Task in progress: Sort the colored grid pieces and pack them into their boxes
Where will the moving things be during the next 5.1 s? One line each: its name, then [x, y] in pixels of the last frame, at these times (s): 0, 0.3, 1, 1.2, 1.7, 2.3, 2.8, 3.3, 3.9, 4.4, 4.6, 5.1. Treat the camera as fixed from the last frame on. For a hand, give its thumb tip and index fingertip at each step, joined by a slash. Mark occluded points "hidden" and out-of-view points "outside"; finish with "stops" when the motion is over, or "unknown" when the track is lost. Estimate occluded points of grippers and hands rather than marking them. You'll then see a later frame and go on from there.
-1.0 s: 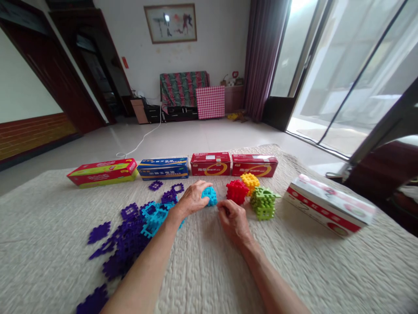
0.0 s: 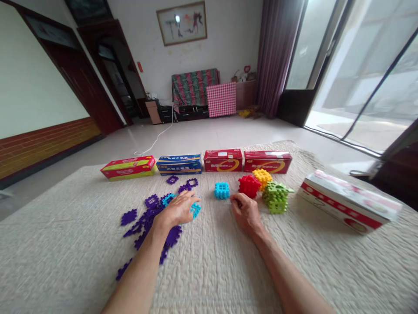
light blue grid piece: [195, 209] [197, 211] [214, 210] [214, 212] [219, 187] [221, 185] [221, 185] [221, 185] [221, 185] [221, 185] [221, 185] hidden
light blue open frame piece: hidden hidden hidden hidden hidden hidden hidden [194, 199] [210, 214] [213, 213] [209, 197] [222, 182]
left hand: [188, 213]/[200, 202] [190, 216]/[203, 207] [210, 216]/[216, 210] [212, 218]/[216, 210] [215, 193]/[220, 187] [181, 191]/[184, 186] [172, 197]/[176, 190] [190, 188]/[196, 182] [205, 206]/[210, 198] [208, 216]/[216, 209] [208, 203]/[216, 193] [219, 188]/[226, 181]
right hand: [235, 201]/[229, 201] [235, 201]/[229, 201] [235, 201]/[229, 201] [234, 201]/[229, 201] [236, 203]/[231, 205] [233, 207]/[227, 207] [222, 212]/[216, 215] [227, 208]/[221, 209] [231, 203]/[225, 205] [232, 204]/[226, 205] [234, 202]/[228, 202] [235, 202]/[228, 202]

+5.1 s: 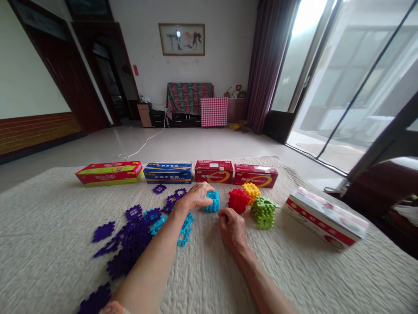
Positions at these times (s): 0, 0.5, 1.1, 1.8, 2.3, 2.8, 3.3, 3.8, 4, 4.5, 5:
light blue open frame piece: [184, 235] [184, 235] [181, 238] [203, 226] [204, 227] [205, 223] [208, 226] [207, 225] [209, 220] [211, 214] [209, 215]
left hand: [209, 200]/[216, 193] [181, 216]/[188, 209] [182, 226]/[188, 219] [202, 231]/[206, 218] [196, 224]/[203, 214] [197, 223]/[203, 214] [199, 224]/[206, 217] [199, 223]/[204, 215] [194, 221]/[200, 213] stops
right hand: [224, 216]/[218, 216] [223, 216]/[217, 216] [223, 216]/[217, 216] [209, 232]/[205, 222] [210, 230]/[208, 220] [210, 229]/[211, 216] [206, 227]/[212, 214] [206, 227]/[212, 215] [208, 224]/[214, 210] [209, 217]/[218, 206] [207, 217]/[218, 205]

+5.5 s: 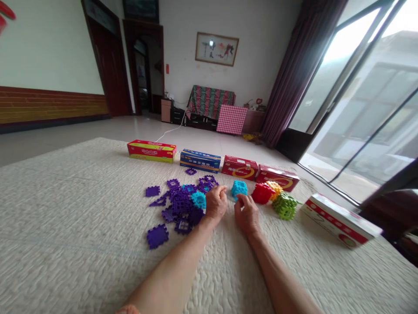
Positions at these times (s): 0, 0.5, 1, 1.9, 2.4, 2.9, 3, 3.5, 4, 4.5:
light blue grid piece: hidden [216, 205] [221, 208] [236, 200] [243, 198] stops
left hand: [220, 191]/[226, 187] [207, 199]/[209, 198] [212, 201]/[216, 199] [216, 203]/[223, 204] [216, 203]/[223, 203] [215, 202]/[222, 203] [214, 202]/[221, 202] [206, 196]/[213, 194] [209, 197]/[216, 191] [214, 198]/[218, 190]
right hand: [239, 201]/[235, 197] [215, 210]/[214, 206] [222, 213]/[218, 207] [233, 203]/[238, 194] [239, 198]/[246, 192] [240, 197]/[247, 191] [241, 197]/[244, 191] [216, 212]/[213, 200] [216, 210]/[216, 197] [217, 205]/[223, 191]

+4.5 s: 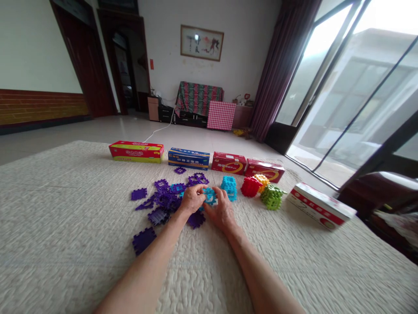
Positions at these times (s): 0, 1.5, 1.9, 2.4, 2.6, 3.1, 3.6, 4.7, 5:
light blue grid piece: [210, 196] [230, 195] [230, 195] [230, 195] [230, 195] [230, 195] [230, 195] hidden hidden
light blue grid piece: hidden [201, 204] [202, 207] [201, 206] [201, 205] [201, 207] [206, 205] [217, 204] [216, 204]
light blue solid tile: hidden hidden [174, 188] [176, 184] [176, 182] [178, 178] [198, 197] [213, 197] [213, 197]
left hand: [204, 196]/[208, 188] [191, 188]/[197, 185] [192, 192]/[198, 190] [176, 186]/[182, 181] [174, 188]/[180, 183] [173, 179]/[177, 172] [193, 192]/[201, 187] [208, 200]/[214, 191] [209, 200]/[215, 192]
right hand: [207, 202]/[211, 188] [208, 209]/[199, 202] [206, 211]/[199, 209] [207, 211]/[201, 210] [209, 213]/[200, 210] [208, 215]/[201, 211] [212, 212]/[206, 207] [216, 210]/[216, 194] [213, 209]/[217, 193]

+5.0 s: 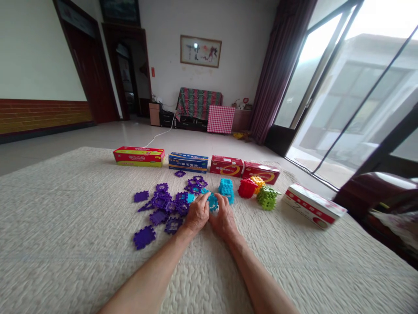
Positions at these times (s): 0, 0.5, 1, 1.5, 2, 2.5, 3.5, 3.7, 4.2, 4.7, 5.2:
light blue grid piece: [213, 204] [213, 203] [229, 198] [228, 198] [229, 198] [229, 198] [229, 198] hidden hidden hidden hidden
light blue solid tile: [210, 198] [209, 198] [208, 199] [209, 199] [210, 200] [211, 214] [212, 211] [224, 201] [227, 200] stops
left hand: [206, 201]/[212, 193] [206, 199]/[211, 194] [203, 197]/[207, 193] [204, 199]/[209, 194] [202, 200]/[211, 194] [198, 199]/[207, 194] [198, 199]/[206, 194] [198, 199]/[206, 194] [198, 199]/[206, 195] [197, 199]/[204, 195] [189, 196]/[192, 193]
right hand: [211, 210]/[214, 194] [212, 211]/[214, 194] [227, 203]/[233, 191] [225, 202]/[233, 190] [217, 205]/[213, 200] [219, 221]/[209, 206] [210, 215]/[210, 202] [219, 205]/[223, 191] [223, 203]/[228, 189] [213, 208]/[208, 202] [211, 213]/[204, 208]

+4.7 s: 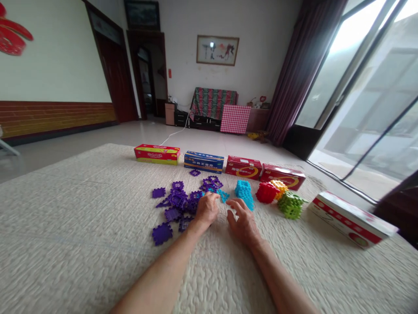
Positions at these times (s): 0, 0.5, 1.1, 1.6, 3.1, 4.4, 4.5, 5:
light blue solid tile: [206, 196] [207, 196] [206, 198] [218, 196] [225, 205] [248, 206] stops
left hand: [213, 200]/[220, 197] [205, 196]/[208, 193] [207, 201]/[205, 197] [220, 201]/[220, 186] [223, 204]/[224, 198] [212, 195]/[220, 190] [215, 197]/[221, 192] [206, 194]/[208, 193]
right hand: [230, 211]/[225, 204] [228, 216]/[221, 211] [227, 217]/[220, 213] [229, 211]/[224, 204] [223, 213]/[225, 196] [230, 219]/[220, 209] stops

